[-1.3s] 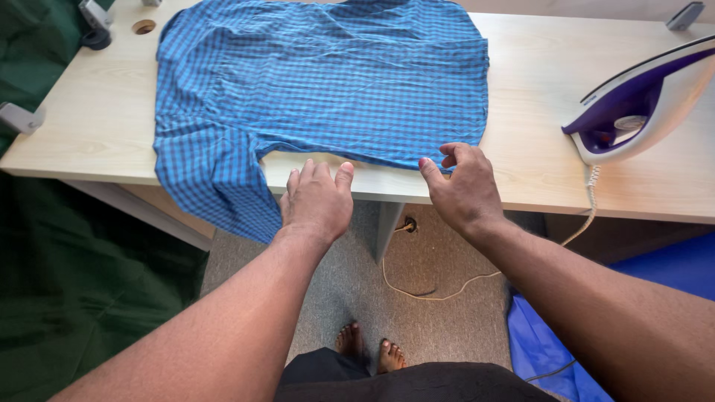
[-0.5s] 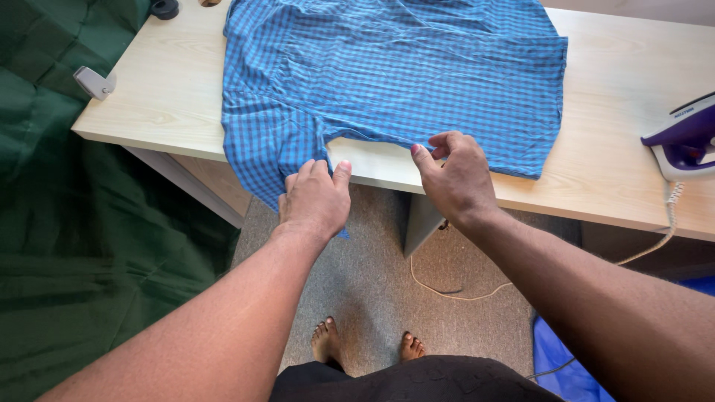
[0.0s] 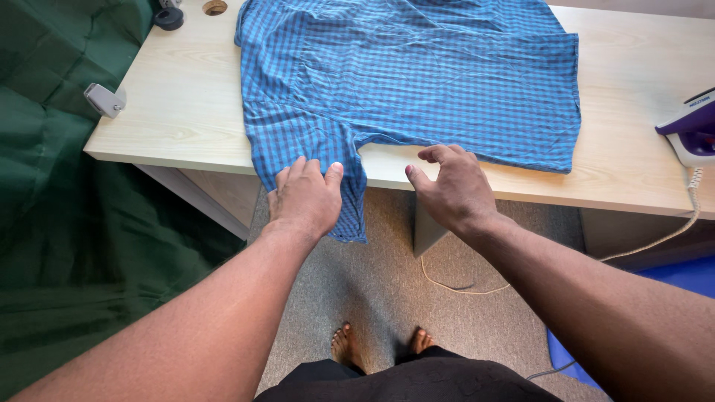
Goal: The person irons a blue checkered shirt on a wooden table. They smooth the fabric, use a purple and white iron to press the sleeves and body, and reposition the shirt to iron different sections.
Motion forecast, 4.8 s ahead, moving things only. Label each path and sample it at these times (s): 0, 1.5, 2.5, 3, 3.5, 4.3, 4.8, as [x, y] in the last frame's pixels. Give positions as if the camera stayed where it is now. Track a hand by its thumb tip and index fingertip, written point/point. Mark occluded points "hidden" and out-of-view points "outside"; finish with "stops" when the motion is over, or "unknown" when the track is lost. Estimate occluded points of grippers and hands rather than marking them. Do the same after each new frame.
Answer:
blue checkered shirt: [397, 80] [391, 66] [387, 55] [385, 34] [376, 31] [376, 45] [377, 46]
left hand: [337, 167]/[316, 169] [263, 136]/[238, 121] [264, 27]/[261, 9] outside outside outside outside
right hand: [410, 171]/[425, 157] [341, 133]/[361, 143] [399, 36]/[409, 41] outside outside outside outside

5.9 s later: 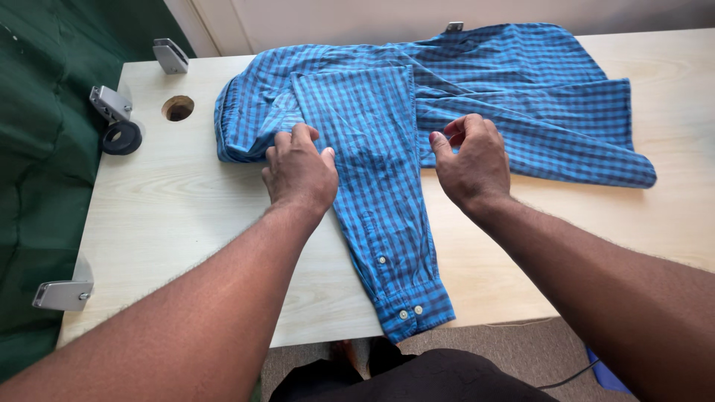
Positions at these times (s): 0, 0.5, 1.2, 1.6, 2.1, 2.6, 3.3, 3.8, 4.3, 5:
purple and white iron: outside outside outside outside outside outside outside outside outside [613, 132]
left hand: [331, 154]/[311, 135] [390, 235]/[369, 212] [523, 311]/[498, 282] [614, 331]/[584, 301] [707, 302]/[672, 274] outside outside outside outside/[706, 141] [631, 170]/[590, 162]
right hand: [433, 138]/[449, 137] [514, 226]/[531, 224] [686, 343]/[695, 342] outside outside outside outside outside outside outside

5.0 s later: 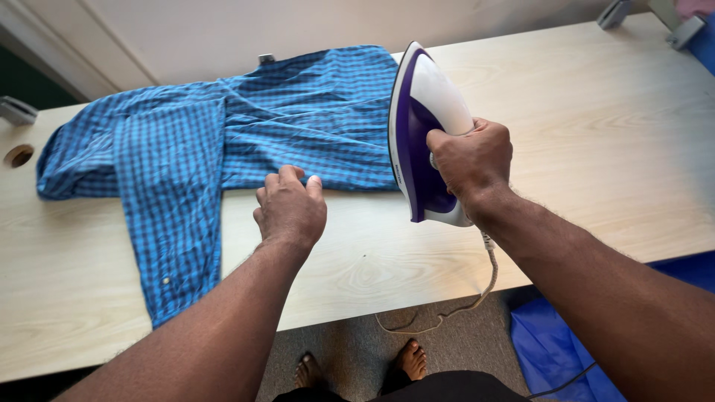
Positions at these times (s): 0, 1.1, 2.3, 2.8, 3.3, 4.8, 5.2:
purple and white iron: [428, 136] [243, 168] [191, 154] [202, 160] [202, 170] [212, 170] [238, 158]
left hand: [313, 183]/[298, 178] [133, 259]/[122, 245] [92, 172]/[81, 150] [107, 160]/[105, 138] [113, 161]/[114, 134] stops
right hand: [435, 146]/[446, 140] [158, 179]/[181, 156] [83, 127]/[117, 126] [107, 126]/[137, 126] [103, 130]/[136, 115] [115, 120]/[122, 101] [136, 106]/[150, 86]

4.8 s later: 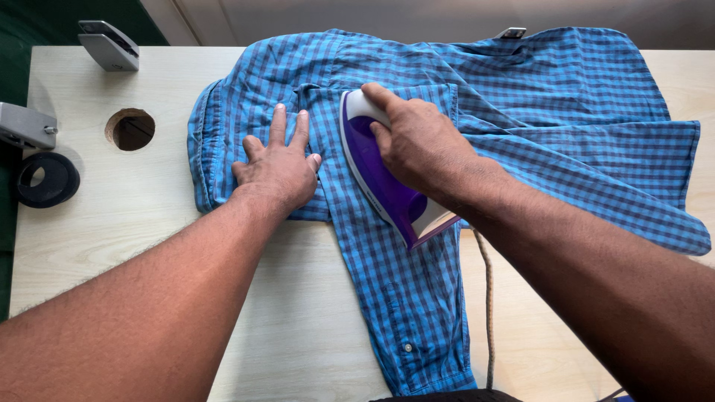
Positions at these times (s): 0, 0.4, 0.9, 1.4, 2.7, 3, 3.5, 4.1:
purple and white iron: [391, 168] [423, 156] [427, 161] [445, 163] [443, 161] [429, 189] [412, 167] [394, 179]
right hand: [377, 125]/[370, 90] [409, 106]/[412, 71] [416, 112]/[415, 78] [434, 115]/[440, 83] [431, 115]/[437, 81] [416, 146]/[420, 108] [396, 123]/[398, 87] [375, 139]/[375, 97]

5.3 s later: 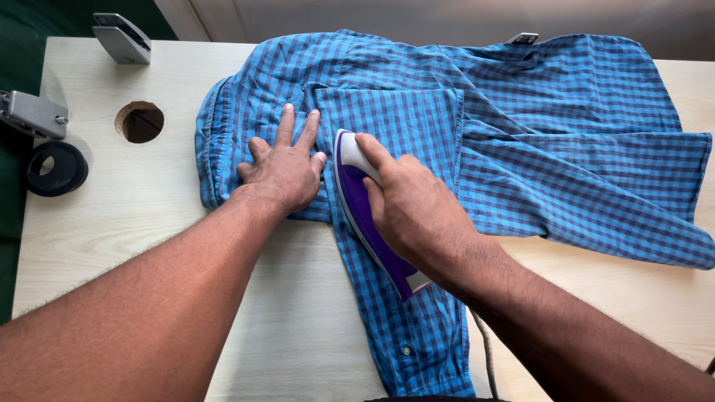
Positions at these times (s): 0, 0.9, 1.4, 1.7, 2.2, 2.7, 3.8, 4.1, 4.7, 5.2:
purple and white iron: [387, 212] [379, 214] [387, 233] [417, 200] [443, 205] [451, 198] [446, 207] [437, 225] [427, 257] [432, 276]
left hand: [321, 157]/[316, 115] [318, 156]/[314, 116] [317, 159]/[312, 116] [314, 159]/[311, 116] [313, 159]/[310, 116] [310, 159]/[309, 118] [313, 159]/[309, 116] [328, 169]/[321, 123] [345, 225]/[339, 174] [374, 283]/[354, 220]
right hand: [367, 178]/[366, 133] [356, 185]/[354, 137] [375, 210]/[369, 161] [410, 164]/[412, 127] [441, 166]/[450, 126] [453, 160]/[463, 121] [443, 166]/[458, 120] [432, 189]/[444, 143] [416, 225]/[420, 180] [418, 241]/[416, 195]

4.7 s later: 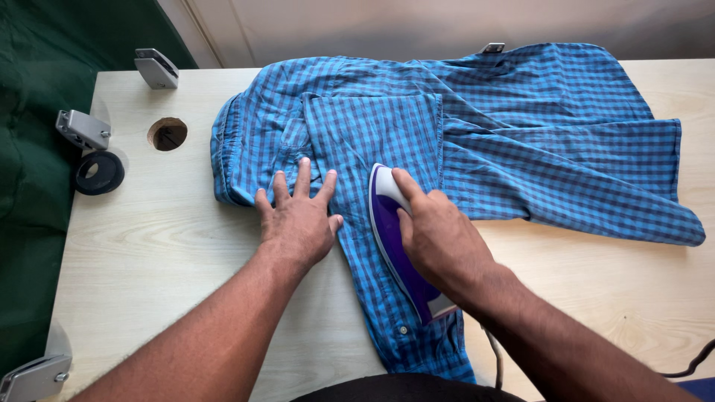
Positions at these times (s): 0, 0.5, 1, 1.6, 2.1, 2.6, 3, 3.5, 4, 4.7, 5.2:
purple and white iron: [413, 242] [419, 259] [410, 254] [404, 269] [417, 286] [432, 306] [418, 284] [431, 310] [406, 290] [390, 291] [399, 287]
left hand: [340, 221]/[333, 175] [368, 274]/[348, 216] [370, 299]/[344, 235] [366, 324]/[334, 261] [365, 321]/[332, 264] [364, 330]/[331, 277] [368, 346]/[338, 298] [368, 351]/[338, 305] stops
right hand: [401, 212]/[405, 173] [403, 226]/[400, 185] [392, 222]/[389, 183] [381, 234]/[373, 196] [394, 261]/[377, 220] [416, 288]/[385, 243] [393, 265]/[367, 224] [406, 297]/[380, 251] [371, 269]/[343, 229] [359, 271]/[333, 232] [368, 262]/[346, 224]

